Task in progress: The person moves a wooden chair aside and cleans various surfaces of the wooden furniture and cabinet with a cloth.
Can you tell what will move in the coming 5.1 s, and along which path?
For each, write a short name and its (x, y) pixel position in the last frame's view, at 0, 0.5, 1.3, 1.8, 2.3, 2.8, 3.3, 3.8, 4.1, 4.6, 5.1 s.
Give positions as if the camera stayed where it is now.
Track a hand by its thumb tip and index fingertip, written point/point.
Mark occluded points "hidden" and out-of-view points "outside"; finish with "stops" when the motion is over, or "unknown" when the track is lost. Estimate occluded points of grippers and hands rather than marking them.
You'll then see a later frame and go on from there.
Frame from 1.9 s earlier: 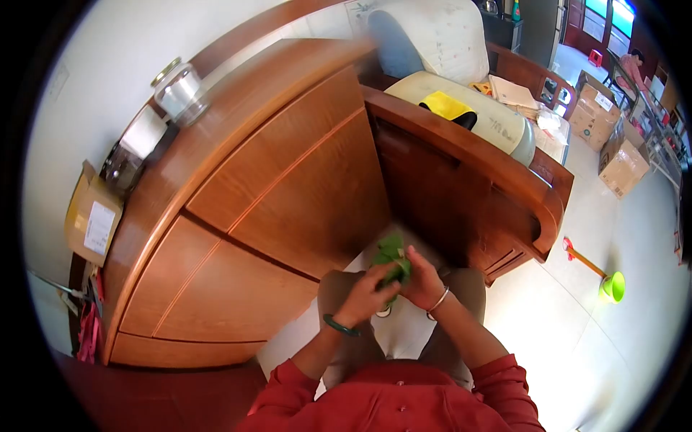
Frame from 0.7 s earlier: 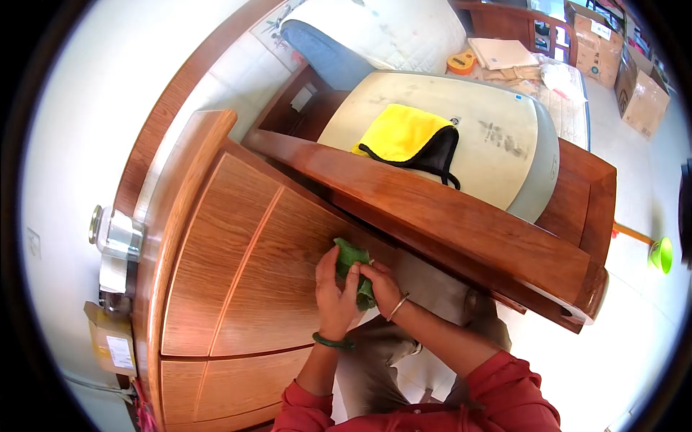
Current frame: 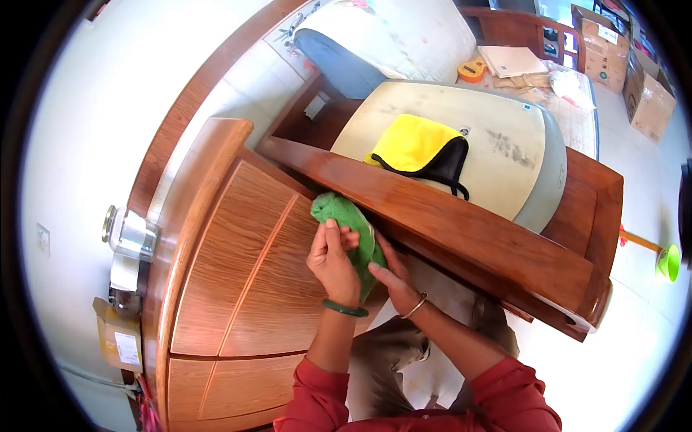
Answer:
green cloth: (351, 232) (325, 195) (351, 212) (377, 240) (332, 198) (325, 192) (371, 236) (372, 236) (378, 260) (393, 258) (357, 206)
left hand: (330, 223)/(340, 218) (369, 208)/(332, 182) (367, 227)/(335, 200) (371, 198)/(352, 194) (379, 220)/(358, 204) (378, 199)/(368, 186) (368, 196)/(360, 178) (365, 190)/(354, 186) (374, 233)/(372, 212) (374, 262)/(378, 248) (377, 215)/(360, 200)
right hand: (372, 264)/(372, 233) (381, 257)/(375, 232) (392, 254)/(384, 251) (398, 253)/(388, 241) (397, 252)/(384, 236) (402, 252)/(385, 239) (400, 253)/(384, 247) (407, 260)/(393, 255) (404, 260)/(389, 256) (411, 254)/(402, 255) (406, 260)/(393, 262)

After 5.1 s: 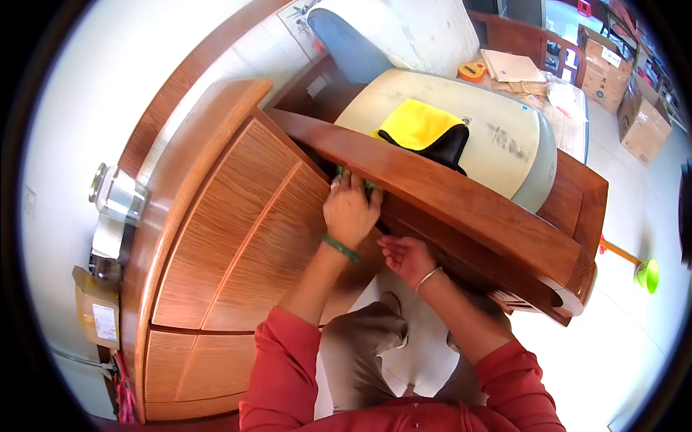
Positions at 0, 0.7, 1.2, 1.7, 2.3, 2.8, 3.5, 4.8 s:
green cloth: (357, 180) (430, 224) (422, 262) (396, 357) (388, 371) (396, 358) (379, 371) (412, 364)
left hand: (376, 190)/(360, 175) (430, 243)/(431, 222) (430, 285)/(431, 274) (393, 359)/(385, 349) (387, 384)/(386, 367) (380, 373)/(380, 362) (350, 358)/(354, 348) (411, 365)/(407, 353)
right hand: (399, 238)/(385, 240) (402, 243)/(394, 245) (425, 307)/(418, 307) (409, 346)/(399, 343) (397, 355)/(386, 354) (416, 340)/(415, 335) (392, 356)/(382, 359) (417, 349)/(417, 339)

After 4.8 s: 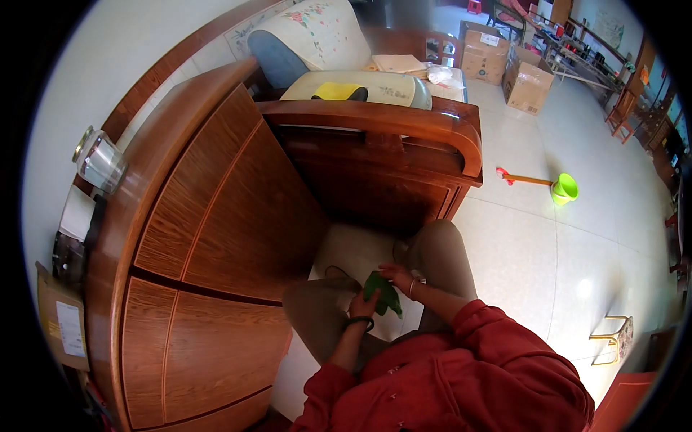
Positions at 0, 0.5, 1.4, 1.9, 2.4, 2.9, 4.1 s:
green cloth: (382, 293) (382, 277) (398, 163) (414, 168) (321, 143) (432, 163) (497, 145)
left hand: (381, 294)/(373, 290) (394, 298)/(388, 283) (406, 288)/(403, 281) (396, 286)/(393, 278) (398, 284)/(396, 277) (407, 285)/(405, 280) (399, 287)/(400, 283)
right hand: (379, 273)/(375, 268) (385, 269)/(381, 263) (406, 183)/(396, 158) (414, 189)/(405, 162) (318, 165)/(307, 144) (435, 190)/(428, 162) (505, 141)/(509, 128)

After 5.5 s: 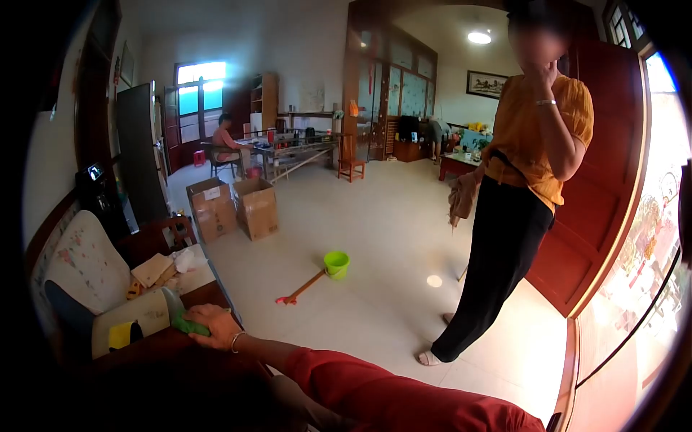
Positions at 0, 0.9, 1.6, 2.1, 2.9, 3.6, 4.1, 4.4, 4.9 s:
green cloth: (191, 326) (192, 325) (188, 324) (192, 323) (217, 323) (229, 327) (245, 335) (262, 368) (289, 410)
left hand: (291, 424)/(290, 423) (288, 430)/(289, 430) outside/(286, 431) outside outside outside outside outside outside
right hand: (196, 334)/(188, 315) (196, 336)/(190, 315) (195, 333)/(188, 314) (203, 337)/(193, 314) (221, 338)/(218, 311) (232, 342)/(231, 317) (248, 341)/(247, 331) (260, 362)/(260, 360) (282, 407)/(279, 402)

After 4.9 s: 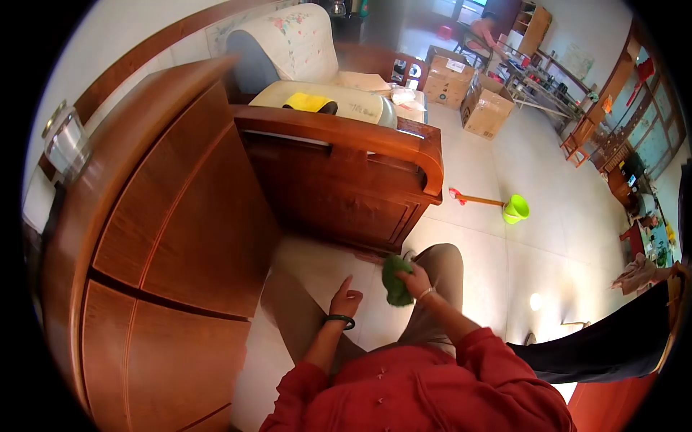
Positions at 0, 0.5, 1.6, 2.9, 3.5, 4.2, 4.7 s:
green cloth: (397, 280) (409, 299) (398, 297) (398, 300) (396, 306) (392, 309) (379, 313)
left hand: (361, 293)/(352, 277) (402, 218)/(407, 189) (371, 302)/(366, 289) (373, 303)/(369, 293) (377, 303)/(371, 297) (376, 305)/(370, 302) (345, 306)/(336, 288)
right hand: (396, 273)/(396, 266) (407, 300)/(411, 289) (396, 306)/(399, 296) (397, 306)/(400, 301) (394, 309)/(395, 297) (390, 307)/(389, 296) (371, 307)/(369, 298)

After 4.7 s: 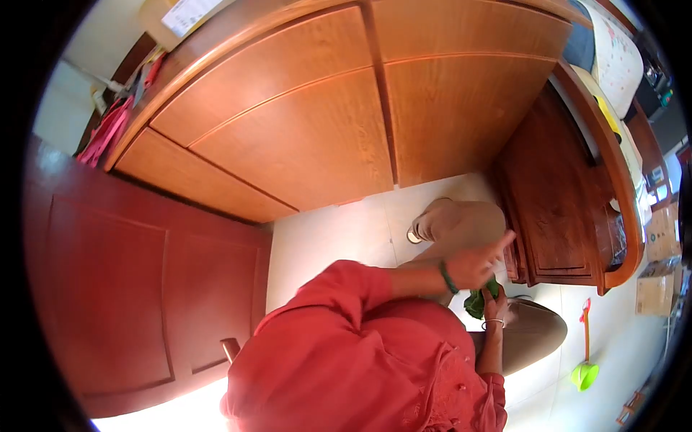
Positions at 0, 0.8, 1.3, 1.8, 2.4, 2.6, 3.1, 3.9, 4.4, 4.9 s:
left hand: (496, 266)/(507, 247) (346, 185)/(346, 184) (374, 175)/(346, 178) (367, 182)/(340, 181) (367, 182)/(341, 181) (367, 182)/(342, 181) (365, 183)/(342, 181) (400, 203)/(410, 199) (419, 210)/(427, 207) (502, 267)/(510, 258)
right hand: (485, 288)/(491, 282) (479, 293)/(485, 287) (477, 292)/(483, 286) (475, 292)/(482, 285) (474, 292)/(481, 286) (475, 293)/(483, 286) (474, 291)/(481, 286) (475, 291)/(482, 285) (480, 285)/(486, 281) (506, 286)/(497, 285)

